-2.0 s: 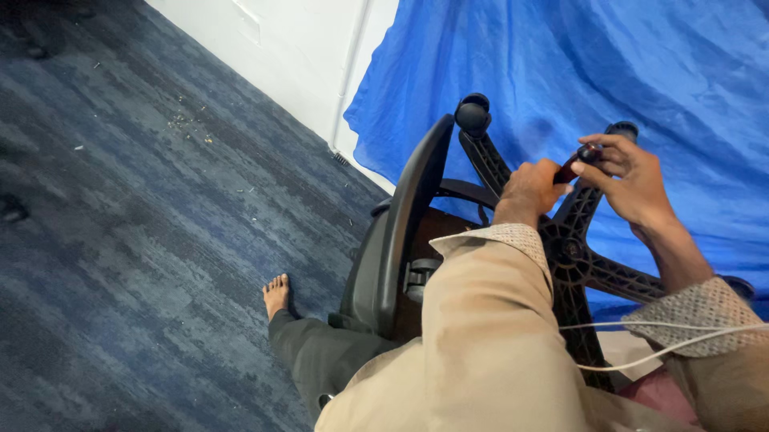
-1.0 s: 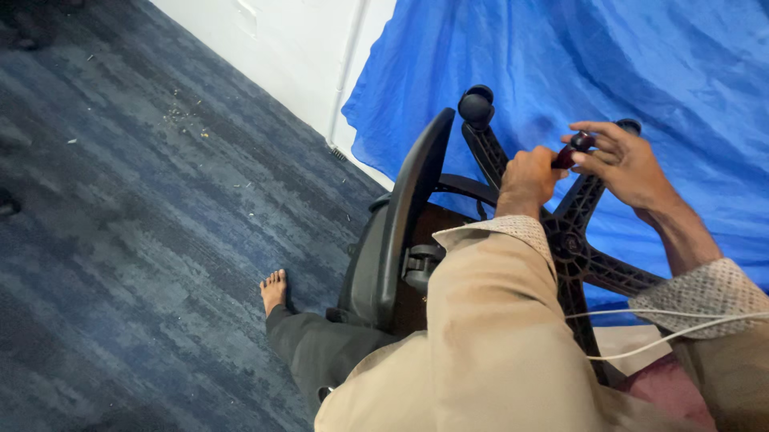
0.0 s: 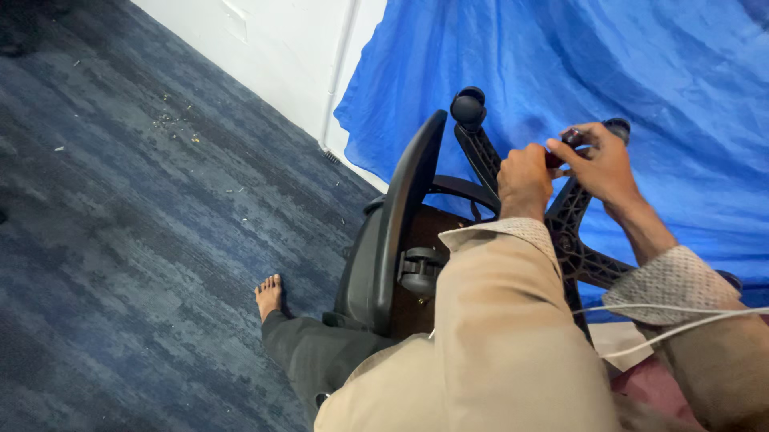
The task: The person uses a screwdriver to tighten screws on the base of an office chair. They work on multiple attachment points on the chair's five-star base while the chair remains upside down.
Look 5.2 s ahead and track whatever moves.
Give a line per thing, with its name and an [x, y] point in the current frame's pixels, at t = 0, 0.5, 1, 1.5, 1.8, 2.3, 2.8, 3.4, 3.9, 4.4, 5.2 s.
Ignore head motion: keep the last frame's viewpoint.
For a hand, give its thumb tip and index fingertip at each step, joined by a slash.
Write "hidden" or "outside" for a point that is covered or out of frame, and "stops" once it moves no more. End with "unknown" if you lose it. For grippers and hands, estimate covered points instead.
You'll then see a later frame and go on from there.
left hand: [558, 171]/[544, 162] [560, 176]/[544, 161] [571, 182]/[541, 170] [566, 177]/[544, 163] [560, 169]/[547, 154] [564, 173]/[548, 160] [565, 173]/[544, 164] [559, 171]/[541, 161] [567, 180]/[548, 163] [571, 181]/[554, 161] [565, 177]/[545, 162]
right hand: [553, 145]/[563, 136] [555, 145]/[574, 147] [559, 147]/[584, 136] [565, 151]/[583, 131] [561, 143]/[562, 119] [554, 144]/[576, 142] [553, 142]/[576, 143] [549, 143]/[577, 130] [566, 151]/[589, 137] [570, 159]/[579, 135] [556, 143]/[583, 140]

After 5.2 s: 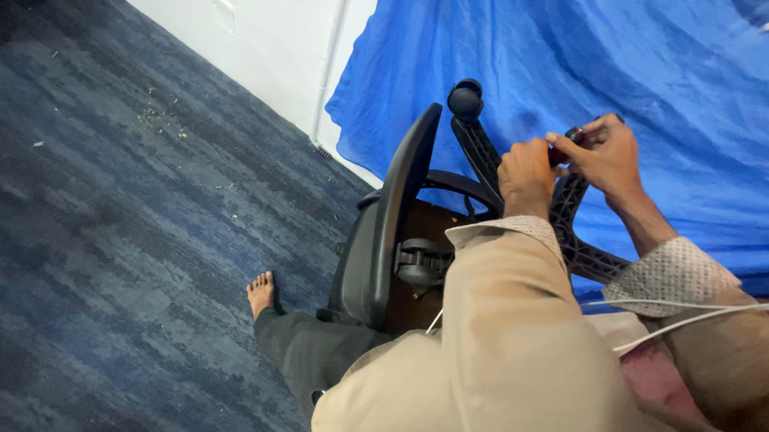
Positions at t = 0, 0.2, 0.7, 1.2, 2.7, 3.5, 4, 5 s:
right hand: [554, 137]/[581, 134] [565, 138]/[573, 119] [553, 139]/[575, 136] [556, 143]/[584, 137] [564, 149]/[564, 123] [571, 154]/[580, 138] [569, 154]/[572, 127] [556, 145]/[576, 147]

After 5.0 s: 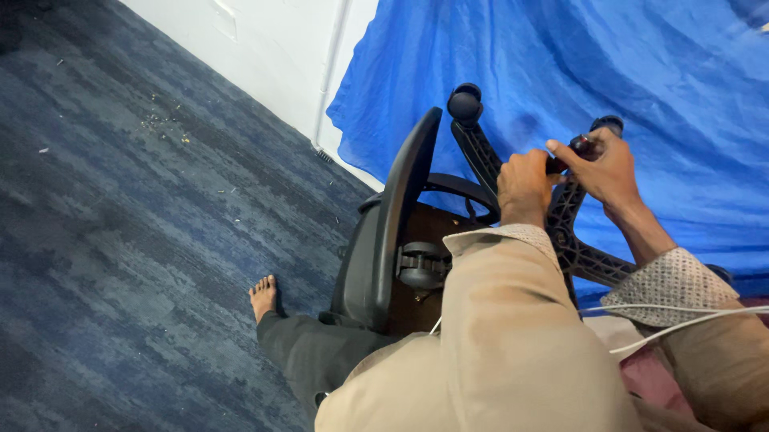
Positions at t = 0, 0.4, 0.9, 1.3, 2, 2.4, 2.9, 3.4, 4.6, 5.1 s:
right hand: [556, 148]/[576, 151] [567, 151]/[585, 135] [570, 158]/[574, 135] [569, 160]/[569, 131] [566, 157]/[564, 133] [556, 152]/[566, 139] [557, 150]/[580, 140] [556, 150]/[580, 139] [549, 143]/[574, 135] [555, 150]/[577, 141]

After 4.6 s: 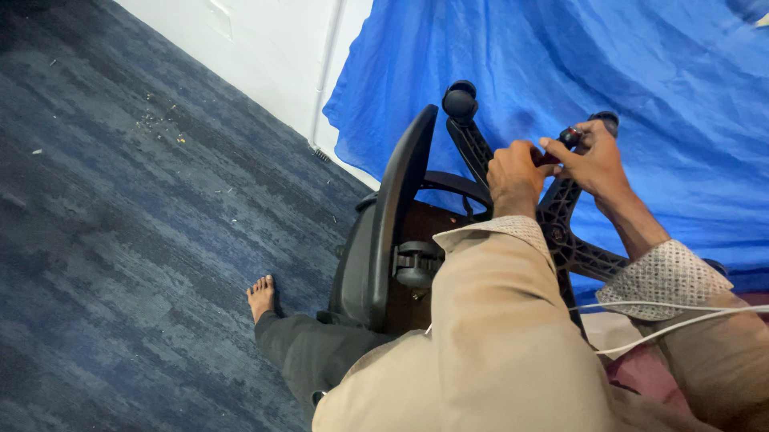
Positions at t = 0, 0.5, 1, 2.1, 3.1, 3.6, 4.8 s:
left hand: [558, 168]/[539, 159] [558, 175]/[535, 159] [558, 180]/[535, 164] [548, 169]/[538, 156] [551, 173]/[534, 157] [553, 182]/[529, 165] [535, 185]/[518, 173]
right hand: [545, 140]/[570, 131] [550, 147]/[573, 138] [560, 154]/[573, 133] [552, 155]/[550, 123] [537, 141]/[559, 138] [545, 148]/[568, 133] [541, 154]/[565, 137]

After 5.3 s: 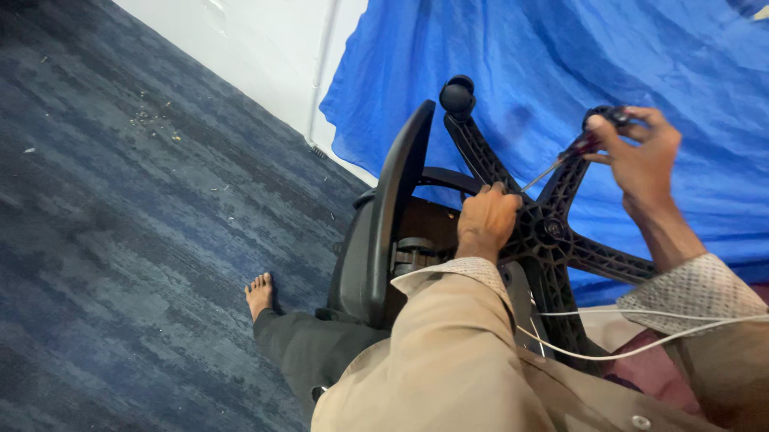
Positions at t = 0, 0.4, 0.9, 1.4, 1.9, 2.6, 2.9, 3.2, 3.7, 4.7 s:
screwdriver with dark red handle: [568, 152] [565, 176] [550, 177] [535, 160] [536, 158] [545, 160] [541, 161] [537, 156] [545, 156] [542, 160]
left hand: [511, 206]/[518, 203] [504, 214]/[513, 199] [527, 195]/[522, 190] [547, 169]/[528, 158] [548, 172]/[524, 158] [553, 169]/[535, 159] [553, 176]/[535, 158] [548, 164]/[528, 153] [550, 170]/[532, 161] [553, 172]/[531, 155]
right hand: [595, 122]/[614, 111] [590, 146]/[611, 133] [575, 156]/[570, 121] [531, 145]/[555, 130] [533, 142]/[561, 132] [545, 144]/[558, 129] [549, 156]/[566, 126] [538, 149]/[547, 125] [540, 142]/[564, 131] [542, 151]/[565, 128]

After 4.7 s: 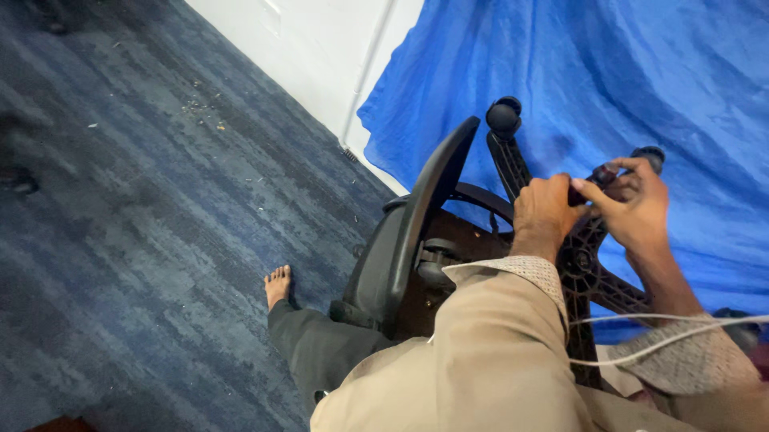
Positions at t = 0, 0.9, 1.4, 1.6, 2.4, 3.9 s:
screwdriver with dark red handle: [579, 194] [575, 195] [572, 197] [574, 191] [576, 200] [576, 222]
left hand: [589, 208]/[568, 188] [590, 210]/[575, 189] [583, 208]/[568, 195] [580, 207]/[565, 187] [574, 214]/[561, 194] [547, 239]/[511, 250]
right hand: [581, 186]/[607, 166] [591, 199]/[596, 163] [579, 185]/[585, 169] [593, 190]/[596, 160] [590, 193]/[597, 170] [582, 219]/[589, 225]

